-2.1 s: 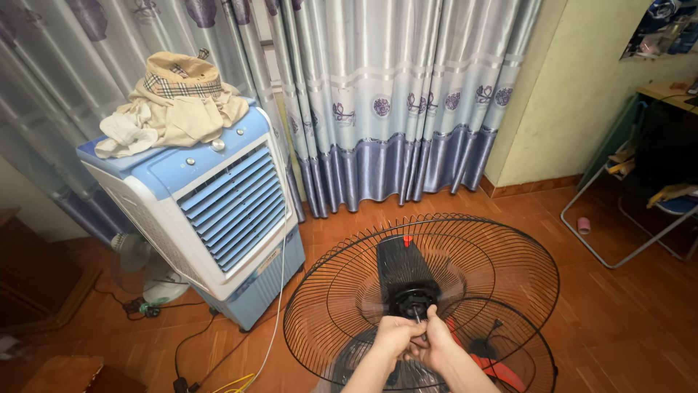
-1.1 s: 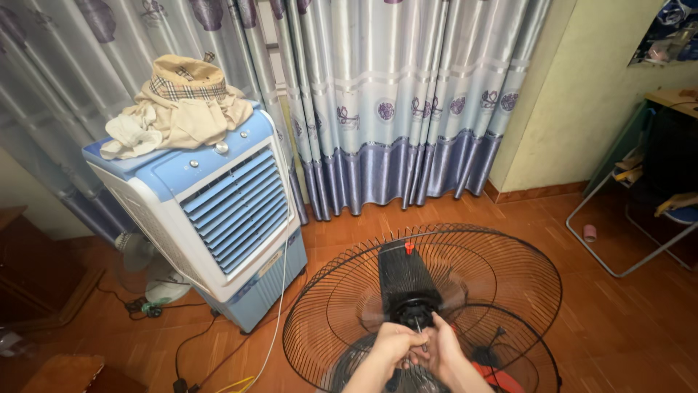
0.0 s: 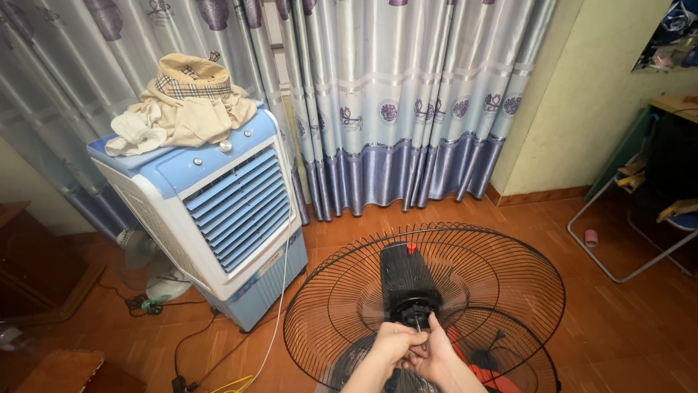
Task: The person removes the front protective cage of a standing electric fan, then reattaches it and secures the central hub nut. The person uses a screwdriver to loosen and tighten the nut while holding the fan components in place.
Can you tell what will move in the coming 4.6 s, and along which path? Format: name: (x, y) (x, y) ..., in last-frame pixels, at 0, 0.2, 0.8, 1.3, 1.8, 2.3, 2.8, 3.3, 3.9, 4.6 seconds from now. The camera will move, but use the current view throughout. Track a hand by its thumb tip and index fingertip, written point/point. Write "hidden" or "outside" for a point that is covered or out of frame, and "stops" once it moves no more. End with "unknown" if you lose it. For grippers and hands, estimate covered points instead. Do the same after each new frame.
right hand: (434, 316)/(412, 332) (432, 313)/(409, 335) (435, 309)/(412, 331) (434, 313)/(409, 330) (423, 303)/(417, 331) (435, 320)/(417, 333) (430, 306)/(418, 328) (429, 323)/(410, 333) (430, 302)/(414, 338) (434, 317)/(411, 334)

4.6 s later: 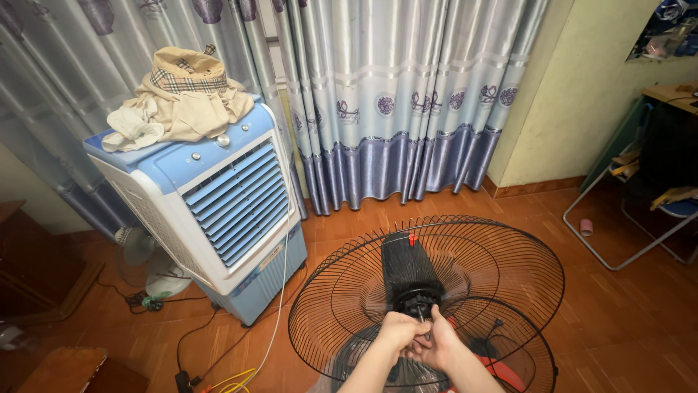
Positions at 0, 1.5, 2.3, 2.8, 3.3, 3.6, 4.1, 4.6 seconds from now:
right hand: (436, 306)/(413, 323) (435, 302)/(410, 320) (435, 296)/(422, 327) (434, 301)/(410, 317) (431, 313)/(407, 323) (428, 294)/(418, 326) (433, 302)/(409, 320) (427, 314)/(402, 314)

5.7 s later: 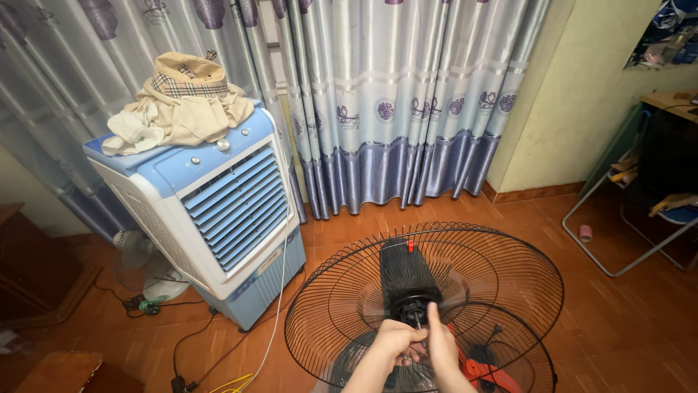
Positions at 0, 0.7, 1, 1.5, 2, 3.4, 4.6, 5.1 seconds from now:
right hand: (436, 306)/(419, 328) (429, 321)/(412, 331) (437, 306)/(442, 320) (430, 306)/(424, 330) (436, 309)/(420, 329) (433, 308)/(418, 326) (436, 310)/(425, 327) (434, 312)/(419, 324)

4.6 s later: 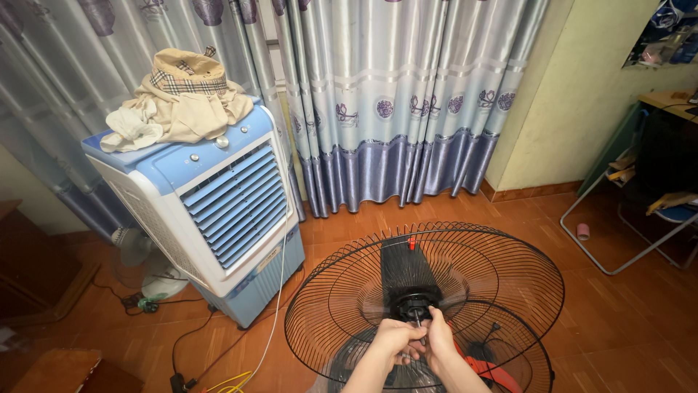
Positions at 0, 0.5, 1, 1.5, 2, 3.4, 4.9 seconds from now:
right hand: (434, 307)/(424, 324) (433, 308)/(418, 320) (433, 303)/(410, 323) (416, 298)/(433, 314) (427, 301)/(418, 331) (432, 301)/(418, 323) (434, 303)/(408, 321)

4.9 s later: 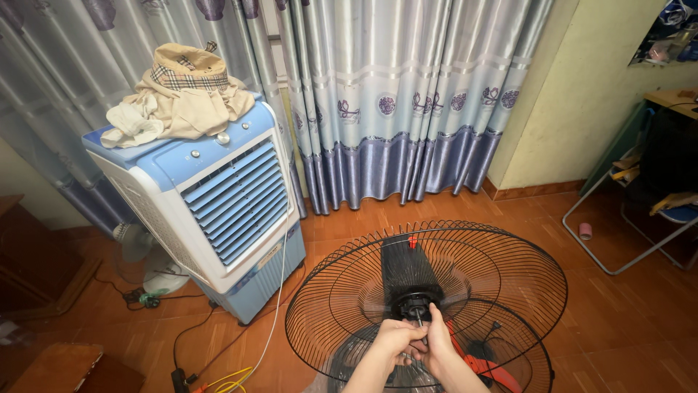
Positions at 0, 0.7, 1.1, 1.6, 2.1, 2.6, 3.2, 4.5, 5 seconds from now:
black wire fan cage: (424, 303) (423, 301) (423, 301) (423, 301) (423, 301) (422, 298) (420, 294) (423, 266) (424, 267)
black plastic hub nut: (417, 311) (422, 269) stops
left hand: (426, 328)/(424, 338) (422, 327)/(411, 332) (392, 290)/(381, 298) (368, 260)/(338, 256) (373, 276)/(353, 257) (367, 247)/(352, 216) (344, 234)/(350, 221) (356, 207)/(363, 194) (353, 208)/(360, 193)
right hand: (435, 304)/(409, 322) (458, 301)/(448, 312) (476, 268)/(496, 255) (504, 259)/(521, 247) (515, 246)/(538, 224) (513, 242)/(518, 231) (509, 232)/(512, 224) (508, 207)/(511, 198) (508, 205)/(512, 196)

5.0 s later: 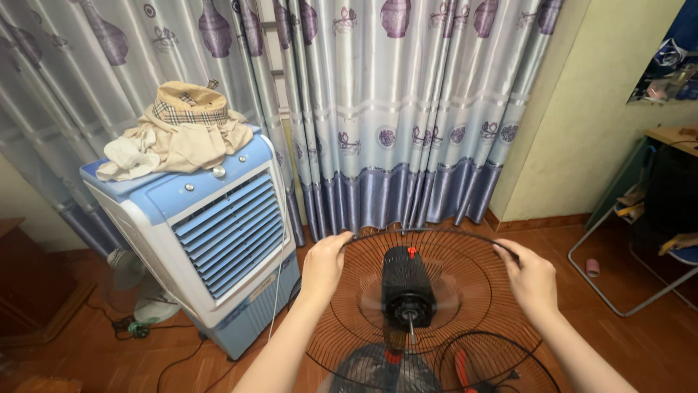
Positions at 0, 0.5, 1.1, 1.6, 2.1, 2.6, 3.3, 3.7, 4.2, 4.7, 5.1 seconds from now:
left hand: (342, 246)/(349, 232) (350, 247)/(358, 232) (335, 251)/(344, 235) (346, 245)/(353, 232) (352, 244)/(360, 230) (339, 249)/(348, 235) (340, 247)/(347, 235) (338, 246)/(345, 235) (335, 252)/(341, 240) stops
right hand: (497, 247)/(501, 238) (503, 256)/(507, 250) (492, 241)/(493, 235) (502, 247)/(505, 240) (507, 257)/(509, 251) (467, 290)/(485, 281) (414, 303)/(415, 327) (409, 302)/(410, 322) (397, 306)/(431, 310) (416, 301)/(412, 312) (418, 297)/(414, 312)

